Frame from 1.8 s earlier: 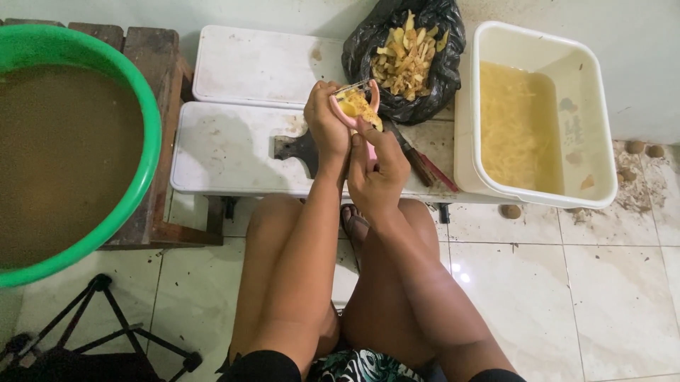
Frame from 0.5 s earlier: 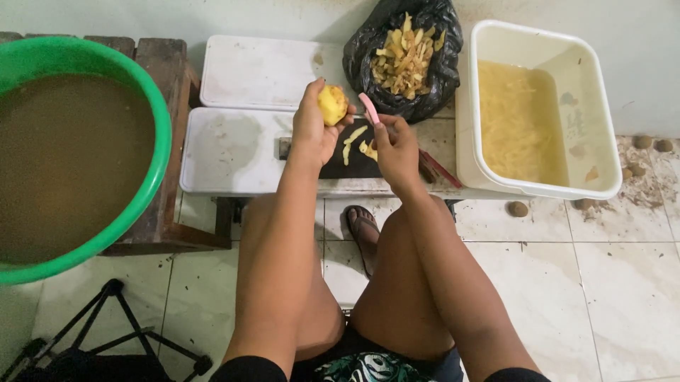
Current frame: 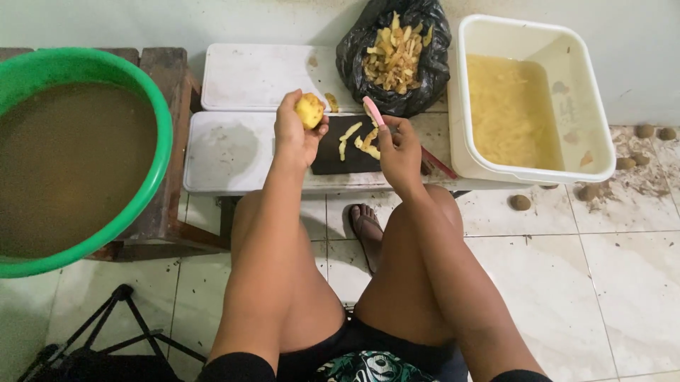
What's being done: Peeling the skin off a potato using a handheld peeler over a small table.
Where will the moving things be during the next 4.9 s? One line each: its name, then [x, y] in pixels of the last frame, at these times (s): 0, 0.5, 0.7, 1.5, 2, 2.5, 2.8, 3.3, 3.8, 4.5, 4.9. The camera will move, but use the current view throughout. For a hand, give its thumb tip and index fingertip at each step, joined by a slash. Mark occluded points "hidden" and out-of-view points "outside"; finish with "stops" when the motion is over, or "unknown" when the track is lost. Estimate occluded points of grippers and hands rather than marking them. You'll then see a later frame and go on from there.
partly peeled yellow potato: [309, 110] [332, 120] [326, 118] [327, 118] [329, 117] [330, 115] [331, 115] [322, 110] [324, 116] [332, 112] [334, 113]
pink Y-shaped peeler: [374, 114] [375, 115] [361, 136] [347, 141] [345, 136] [348, 134] [347, 133] [340, 132] [340, 134] [347, 133] [350, 130]
left hand: [301, 90]/[315, 101] [329, 99]/[335, 113] [317, 97]/[334, 112] [318, 105]/[330, 113] [320, 107]/[334, 113] [316, 105]/[331, 112] [319, 102]/[335, 110] [305, 95]/[319, 99] [314, 95]/[326, 109] [316, 101]/[333, 110] [312, 97]/[337, 102]
right hand: [385, 129]/[381, 121] [384, 130]/[383, 121] [366, 151]/[363, 145] [350, 153]/[346, 142] [348, 149]/[343, 144] [352, 148]/[346, 142] [351, 146]/[345, 142] [344, 144]/[340, 143] [343, 147]/[341, 141] [350, 146]/[345, 139] [351, 144]/[349, 137]

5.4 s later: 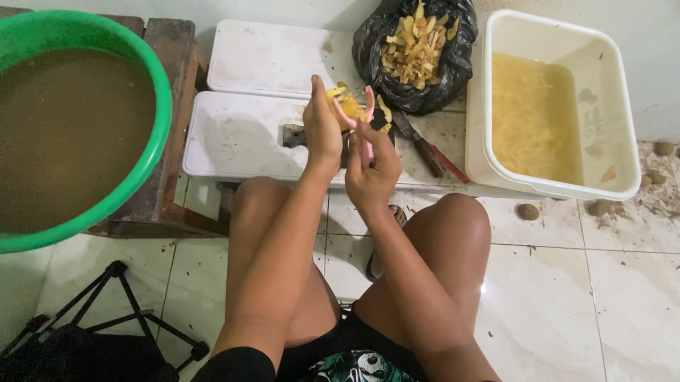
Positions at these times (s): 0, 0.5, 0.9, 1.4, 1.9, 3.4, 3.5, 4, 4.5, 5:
partly peeled yellow potato: [344, 108] [347, 111] [327, 105] [333, 108] [345, 109] [350, 103] [350, 103] [359, 118] [333, 111] [332, 108]
pink Y-shaped peeler: [358, 121] [364, 103] [366, 112] [344, 131] [352, 125] [362, 121] [362, 121] [369, 100] [358, 118] [345, 132]
left hand: [320, 75]/[330, 80] [334, 81]/[348, 105] [314, 84]/[331, 99] [326, 93]/[348, 104] [339, 99]/[350, 110] [326, 83]/[347, 98] [327, 82]/[347, 97] [347, 91]/[355, 106] [324, 89]/[338, 98] [333, 91]/[344, 99]
right hand: [357, 137]/[357, 127] [374, 116]/[368, 99] [373, 131]/[370, 118] [347, 146]/[344, 138] [354, 140]/[349, 134] [361, 139]/[357, 132] [361, 138]/[359, 131] [380, 118]/[375, 106] [365, 134]/[365, 121] [349, 146]/[344, 139]

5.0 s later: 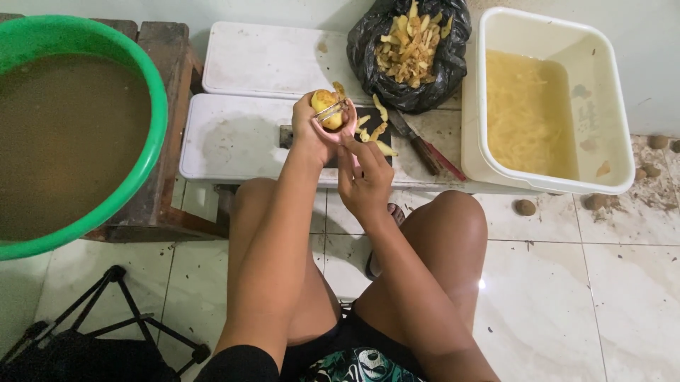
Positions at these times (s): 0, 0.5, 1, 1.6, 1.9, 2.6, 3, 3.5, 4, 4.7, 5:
partly peeled yellow potato: [326, 108] [334, 108] [341, 109] [345, 114] [342, 113] [330, 102] [325, 100] [328, 96] [332, 99] [341, 104] [337, 104]
pink Y-shaped peeler: [340, 133] [346, 129] [352, 126] [353, 114] [360, 108] [350, 119] [361, 114] [345, 123] [350, 122] [357, 119] [381, 114]
left hand: [327, 91]/[338, 99] [335, 88]/[342, 91] [329, 89]/[342, 102] [334, 85]/[339, 97] [333, 85]/[335, 95] [320, 75]/[331, 90] [309, 73]/[327, 84] [310, 77]/[318, 91] [318, 77]/[326, 90] [333, 73]/[344, 88] [324, 76]/[340, 87]
right hand: [344, 146]/[338, 139] [348, 143]/[344, 137] [354, 144]/[351, 137] [361, 131]/[359, 119] [367, 126]/[360, 115] [355, 132]/[354, 116] [370, 134]/[367, 122] [354, 141]/[352, 124] [357, 139]/[356, 121] [364, 135]/[364, 116] [378, 127]/[392, 110]

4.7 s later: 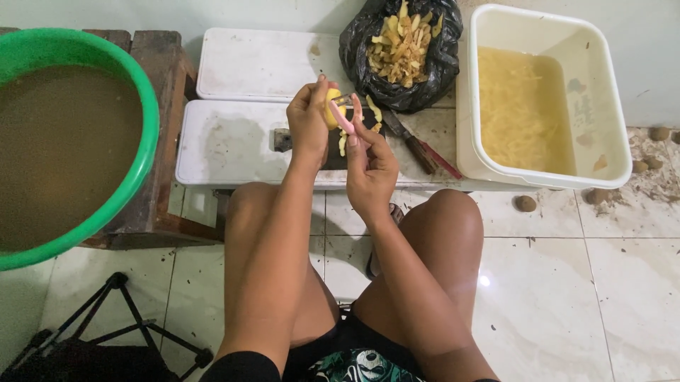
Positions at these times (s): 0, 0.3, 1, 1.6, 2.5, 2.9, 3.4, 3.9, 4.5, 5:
partly peeled yellow potato: [333, 107] [329, 107] [330, 106] [318, 101] [324, 102] [319, 99] [329, 98] [326, 98] [328, 102] [328, 104]
pink Y-shaped peeler: [347, 121] [373, 116] [345, 127] [336, 132] [338, 127] stops
left hand: [323, 77]/[335, 91] [315, 79]/[332, 90] [313, 83]/[323, 94] [309, 84]/[331, 89] [308, 86]/[334, 87] [286, 79]/[326, 85] [314, 76]/[336, 92] [293, 77]/[332, 84] [310, 71]/[340, 93] [323, 76]/[345, 82]
right hand: [356, 137]/[355, 118] [370, 128]/[383, 111] [348, 141]/[350, 125] [341, 146]/[340, 128] [341, 143]/[333, 136] [340, 142]/[332, 136] [346, 141]/[340, 134] [344, 142]/[342, 135] [344, 144]/[341, 135] [341, 142]/[335, 135]

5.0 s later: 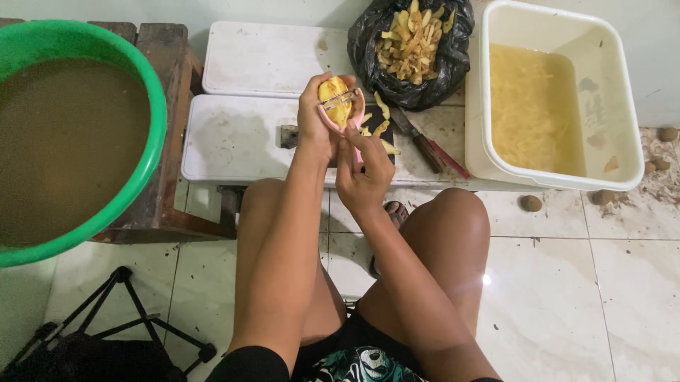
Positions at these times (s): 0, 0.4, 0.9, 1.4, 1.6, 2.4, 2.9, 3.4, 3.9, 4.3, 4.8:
partly peeled yellow potato: [335, 100] [339, 102] [339, 98] [340, 96] [350, 99] [338, 91] [345, 95] [341, 94] [344, 98] [352, 102] [369, 112]
pink Y-shaped peeler: [347, 121] [348, 120] [348, 117] [350, 120] [356, 109] [354, 115] [358, 115] [356, 103] [359, 101] [365, 102] [374, 110]
left hand: [331, 71]/[352, 78] [335, 75]/[363, 80] [331, 75]/[359, 75] [328, 82]/[333, 99] [333, 88]/[342, 105] [321, 78]/[334, 83] [325, 79]/[336, 87] [337, 81]/[339, 84] [333, 81]/[340, 81] [346, 87]/[350, 84] [379, 97]/[380, 90]
right hand: [348, 138]/[342, 131] [347, 137]/[342, 133] [351, 135]/[347, 134] [351, 137]/[346, 135] [358, 130]/[356, 122] [354, 133]/[354, 118] [360, 131]/[357, 121] [366, 123]/[361, 113] [365, 122]/[361, 112] [371, 118]/[366, 115] [373, 120]/[377, 130]

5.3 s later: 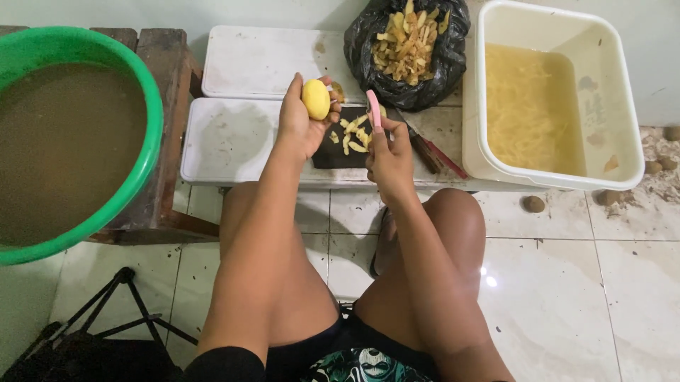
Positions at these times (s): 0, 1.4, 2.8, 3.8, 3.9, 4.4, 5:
partly peeled yellow potato: [316, 99] [327, 104] [337, 112] [342, 107] [342, 114] [329, 103] [315, 98]
pink Y-shaped peeler: [374, 110] [342, 128] [365, 111] [349, 119] [356, 110] [396, 108] [361, 127]
left hand: [301, 75]/[329, 82] [315, 85]/[329, 82] [323, 90]/[344, 93] [328, 89]/[346, 91] [328, 94]/[341, 101] [322, 89]/[328, 86] [325, 75]/[322, 83]
right hand: [380, 130]/[377, 123] [344, 149]/[344, 138] [372, 129]/[371, 120] [355, 135]/[352, 127] [366, 130]/[363, 124] [395, 125]/[394, 121] [364, 142]/[365, 128]

